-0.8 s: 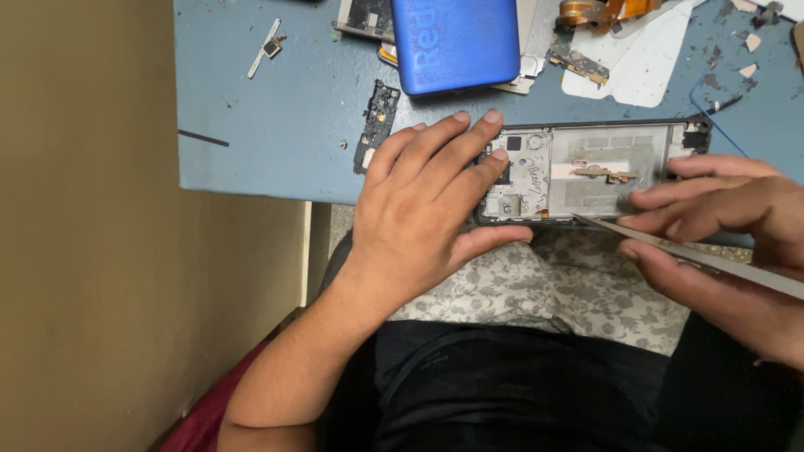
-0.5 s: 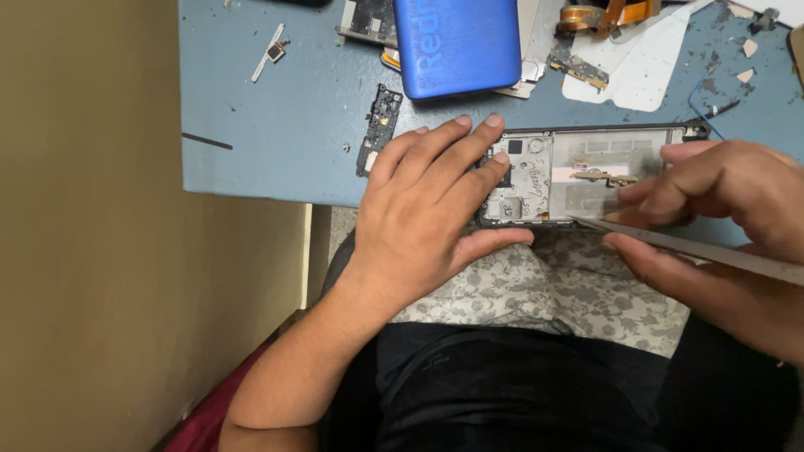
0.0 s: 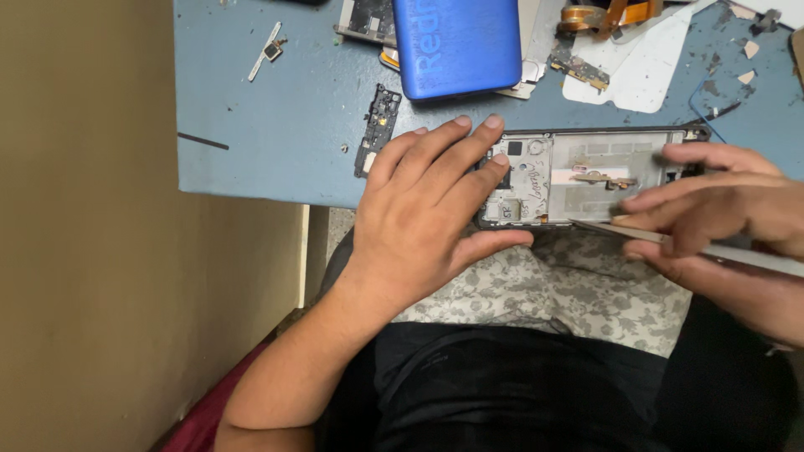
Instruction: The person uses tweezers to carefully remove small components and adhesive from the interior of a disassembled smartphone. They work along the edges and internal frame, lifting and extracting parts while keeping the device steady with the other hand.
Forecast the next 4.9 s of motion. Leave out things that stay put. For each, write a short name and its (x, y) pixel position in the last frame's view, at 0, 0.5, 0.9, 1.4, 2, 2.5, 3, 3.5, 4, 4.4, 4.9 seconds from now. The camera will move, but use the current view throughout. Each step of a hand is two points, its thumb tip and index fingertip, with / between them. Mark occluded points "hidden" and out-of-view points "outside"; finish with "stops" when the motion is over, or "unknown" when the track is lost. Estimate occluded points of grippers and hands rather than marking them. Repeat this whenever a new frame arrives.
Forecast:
metal tweezers: (697, 247) (695, 274) (701, 278) (665, 303) (692, 303) (633, 253) (582, 244) (584, 245) (601, 245) (606, 243) (623, 240)
right hand: (632, 252)/(662, 250) (629, 281)/(654, 293) (626, 274)/(661, 292) (612, 288)/(633, 298) (620, 282)/(636, 258) (594, 269)/(574, 230) (572, 258)/(554, 230) (571, 261)/(551, 232) (578, 267)/(556, 228) (587, 265)/(563, 233) (597, 264)/(581, 233)

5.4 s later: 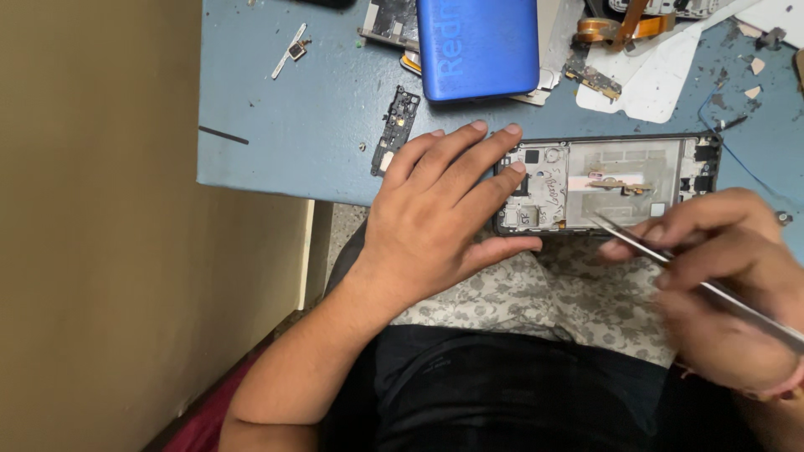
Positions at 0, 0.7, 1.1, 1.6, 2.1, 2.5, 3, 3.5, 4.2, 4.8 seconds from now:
metal tweezers: (703, 282) (676, 257) (691, 259) (619, 303) (686, 290) (699, 240) (682, 304) (643, 322) (661, 332) hidden
right hand: (643, 279)/(671, 277) (608, 262)/(640, 234) (627, 259)/(658, 234) (583, 282)/(612, 279) (622, 270)/(662, 242) (621, 233)/(660, 193) (600, 269)/(636, 263) (586, 279)/(626, 307) (599, 300)/(633, 297) (520, 249)/(521, 245)

